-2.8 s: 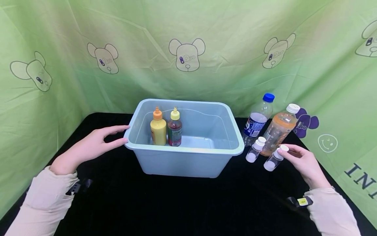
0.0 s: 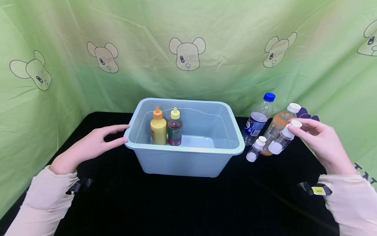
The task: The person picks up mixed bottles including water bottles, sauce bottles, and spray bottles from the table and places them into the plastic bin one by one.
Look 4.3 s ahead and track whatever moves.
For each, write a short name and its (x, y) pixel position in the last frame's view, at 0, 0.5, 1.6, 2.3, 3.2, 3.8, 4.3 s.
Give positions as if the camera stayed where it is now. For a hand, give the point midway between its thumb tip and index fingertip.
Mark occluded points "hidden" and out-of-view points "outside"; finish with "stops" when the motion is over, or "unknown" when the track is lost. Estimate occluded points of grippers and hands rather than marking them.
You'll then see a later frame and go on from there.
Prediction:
small clear bottle with white cap: (285, 138) (283, 134) (277, 128) (271, 125) (264, 120) (259, 116) (252, 114)
right hand: (298, 126) (299, 122) (292, 114) (287, 110) (279, 104) (273, 101) (264, 99)

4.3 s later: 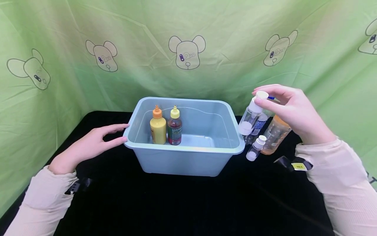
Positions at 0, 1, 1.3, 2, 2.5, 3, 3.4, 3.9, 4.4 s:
small clear bottle with white cap: (252, 113) (235, 111) (230, 110) (221, 108) (217, 106) (212, 106) (208, 106) (204, 106) (200, 106)
right hand: (265, 99) (245, 94) (240, 93) (230, 91) (225, 91) (219, 92) (215, 93) (212, 94) (207, 94)

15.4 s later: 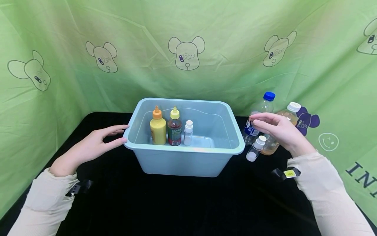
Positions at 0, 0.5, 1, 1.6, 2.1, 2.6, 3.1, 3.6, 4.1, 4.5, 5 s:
small clear bottle with white cap: (256, 149) (256, 149) (256, 149) (256, 149) (257, 149) (256, 149) (257, 147) (258, 142) (259, 137) (260, 131) (261, 126)
right hand: (263, 121) (270, 125) (272, 128) (271, 136) (270, 138) (269, 140) (269, 137) (268, 131) (271, 126) (273, 120) (274, 113)

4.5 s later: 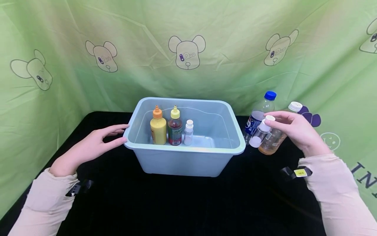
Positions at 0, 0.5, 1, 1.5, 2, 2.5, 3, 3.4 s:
small clear bottle with white cap: (262, 132) (263, 126) (262, 123) (261, 117) (262, 113) (259, 109) (253, 105) (245, 103)
right hand: (275, 120) (275, 113) (275, 108) (275, 102) (276, 97) (273, 92) (266, 87) (259, 84)

